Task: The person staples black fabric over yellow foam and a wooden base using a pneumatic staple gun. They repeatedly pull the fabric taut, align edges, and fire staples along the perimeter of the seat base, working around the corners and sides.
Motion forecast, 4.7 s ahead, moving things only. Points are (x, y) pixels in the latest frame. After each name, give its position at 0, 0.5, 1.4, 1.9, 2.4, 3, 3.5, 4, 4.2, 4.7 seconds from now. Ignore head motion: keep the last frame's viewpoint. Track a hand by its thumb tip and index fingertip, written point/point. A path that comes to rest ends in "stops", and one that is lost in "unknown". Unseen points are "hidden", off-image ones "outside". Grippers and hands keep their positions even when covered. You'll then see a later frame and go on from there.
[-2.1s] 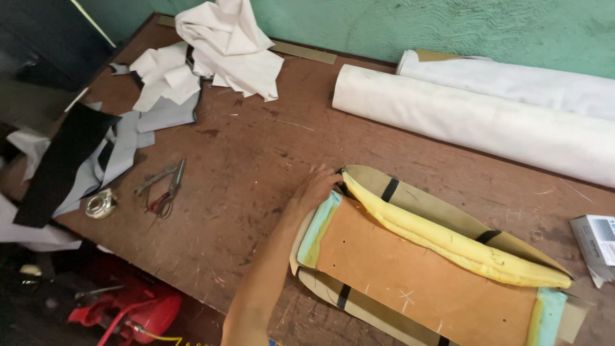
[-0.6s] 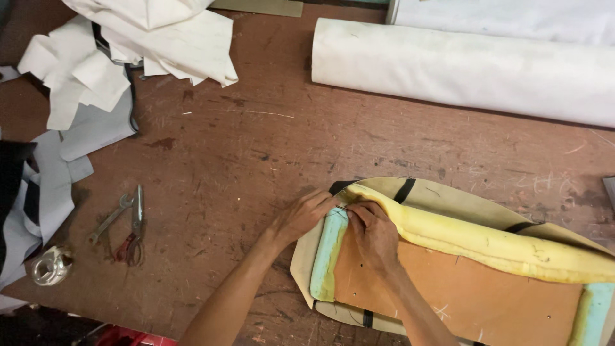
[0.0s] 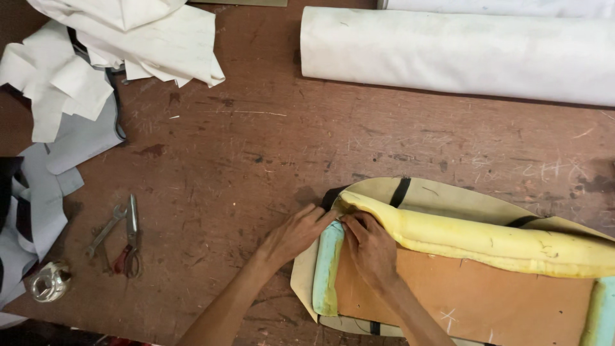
wooden seat base with foam and black cover: (466, 279) (466, 276) (493, 305) (519, 314) (517, 320) (438, 272) (392, 252) (372, 246) (368, 246) (385, 255)
pneumatic staple gun: hidden hidden hidden hidden outside (342, 228) (345, 211) (335, 203) stops
left hand: (314, 225)/(330, 210) (317, 230)/(322, 215) (359, 261)/(352, 236) (403, 292)/(384, 253) (375, 280)/(357, 240) (342, 253)/(332, 219) (340, 247)/(329, 216) (334, 249)/(325, 218) (335, 251)/(324, 220) (341, 254)/(329, 224)
right hand: (345, 227)/(345, 218) (343, 225)/(343, 214) outside outside outside (374, 243)/(378, 223) (380, 233)/(386, 218) (369, 223)/(376, 212) (364, 222)/(371, 212) (364, 224)/(371, 215)

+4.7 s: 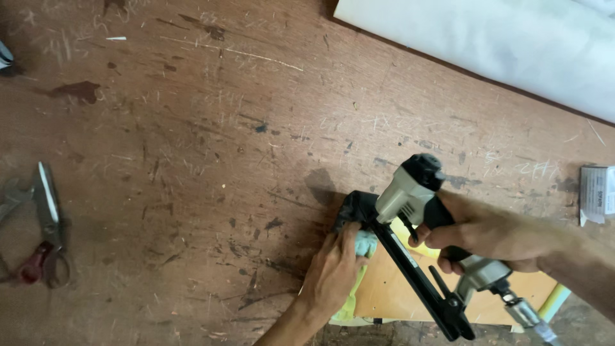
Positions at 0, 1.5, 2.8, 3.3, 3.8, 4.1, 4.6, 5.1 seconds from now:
wooden seat base with foam and black cover: (432, 271) (495, 299) (511, 302) (522, 310) (510, 285) (519, 240) (473, 307) (518, 338)
pneumatic staple gun: (434, 238) hidden outside stops
left hand: (368, 260)/(353, 224) outside outside outside outside (604, 259)/(583, 252) (570, 281)/(565, 271) outside

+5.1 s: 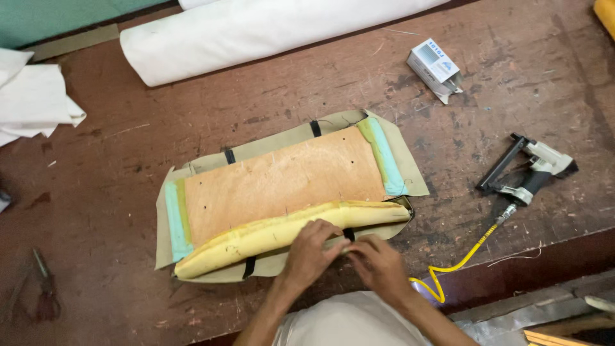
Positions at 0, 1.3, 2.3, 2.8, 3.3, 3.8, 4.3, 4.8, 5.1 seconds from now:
wooden seat base with foam and black cover: (285, 192) (284, 176) (276, 164) (282, 179) (286, 183) (283, 177) (285, 179) (287, 183) (290, 183)
left hand: (347, 245)/(341, 228) (337, 188)/(334, 181) (326, 142)/(321, 143) (337, 182)/(332, 182) (344, 196)/(337, 190) (337, 182)/(332, 183) (338, 182)/(335, 184) (343, 187)/(332, 181) (346, 189)/(333, 180)
right hand: (346, 257)/(346, 242) (352, 183)/(351, 174) (336, 141)/(344, 142) (346, 181)/(350, 177) (348, 189)/(354, 185) (348, 183)/(347, 177) (347, 180)/(348, 177) (399, 173)/(399, 165) (532, 157)/(564, 154)

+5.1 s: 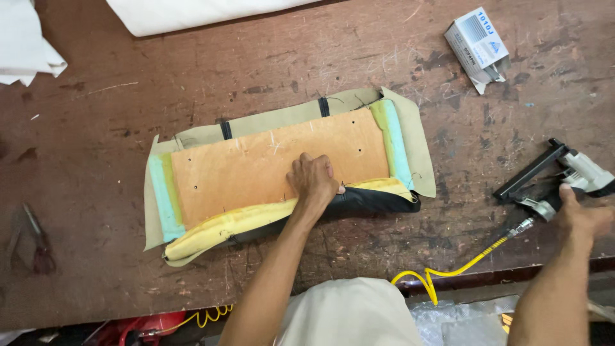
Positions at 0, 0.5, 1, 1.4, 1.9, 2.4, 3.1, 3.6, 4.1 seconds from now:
wooden seat base with foam and black cover: (283, 173) (280, 178) (270, 180) (265, 179) (263, 180) (263, 181) (264, 187) (269, 187) (246, 183)
pneumatic staple gun: (559, 183) (560, 208) (368, 235) (356, 228) (352, 220) (355, 216) (519, 227) (488, 188) (459, 192)
left hand: (343, 188)/(330, 177) (341, 189)/(335, 167) (332, 168)/(335, 163) (328, 168)/(331, 162) (324, 169)/(328, 165) (324, 170)/(327, 166) (222, 263)/(211, 245) (214, 237)/(208, 230) (191, 209)/(184, 206)
right hand: (561, 176)/(599, 178) (539, 213)/(547, 195) (356, 254)/(356, 229) (341, 247)/(344, 222) (335, 240)/(336, 219) (340, 239)/(341, 227) (497, 217)/(519, 217) (458, 182)/(512, 174) (251, 215)/(249, 197)

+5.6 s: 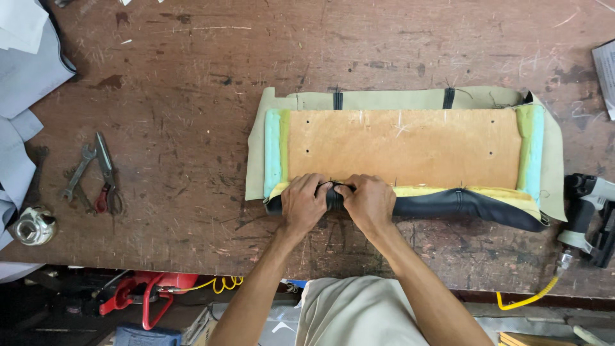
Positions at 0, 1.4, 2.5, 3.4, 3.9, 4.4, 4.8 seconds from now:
wooden seat base with foam and black cover: (406, 157) (394, 163) (397, 157) (405, 129) (420, 118) (404, 126) (413, 123)
pneumatic staple gun: (588, 216) (588, 216) (588, 216) (588, 216) (608, 210) (604, 210) (567, 227)
left hand: (328, 183)/(322, 182) (283, 225)/(292, 217) (324, 181)/(317, 182) (351, 177)/(342, 180) (355, 172)/(345, 174) stops
right hand: (338, 187)/(347, 185) (336, 227)/(333, 205) (336, 189)/(351, 181) (543, 97)/(553, 93) (600, 206)/outside (566, 205)/outside (546, 232)/(553, 223)

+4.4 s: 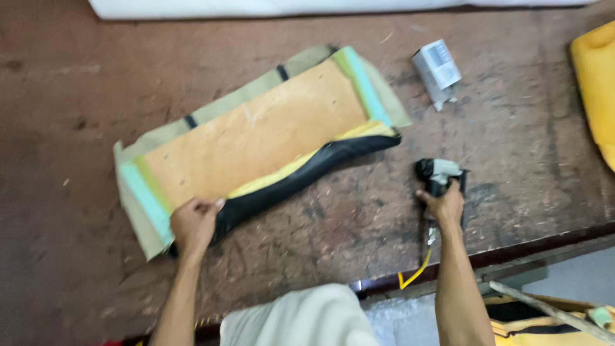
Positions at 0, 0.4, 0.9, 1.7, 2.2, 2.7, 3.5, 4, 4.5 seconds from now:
wooden seat base with foam and black cover: (264, 144) (264, 140) (253, 136) (247, 135) (248, 137) (245, 147) (265, 150) (257, 155) (232, 172)
pneumatic staple gun: (443, 187) (411, 209) (248, 230) (243, 229) (245, 230) (407, 214) (422, 180) (395, 182) (395, 182)
left hand: (221, 201)/(213, 205) (218, 198)/(210, 203) (212, 199)/(207, 206) (205, 203)/(206, 205) (207, 201)/(209, 204) (206, 232)/(194, 215) (173, 244)/(161, 241) (176, 254)/(160, 253) (169, 262)/(156, 260)
right hand: (418, 189)/(454, 176) (399, 217)/(403, 208) (248, 253)/(256, 253) (241, 251)/(248, 247) (250, 255)/(256, 245) (393, 223)/(408, 218) (392, 180)/(440, 160) (324, 184)/(322, 167) (179, 246)/(159, 243)

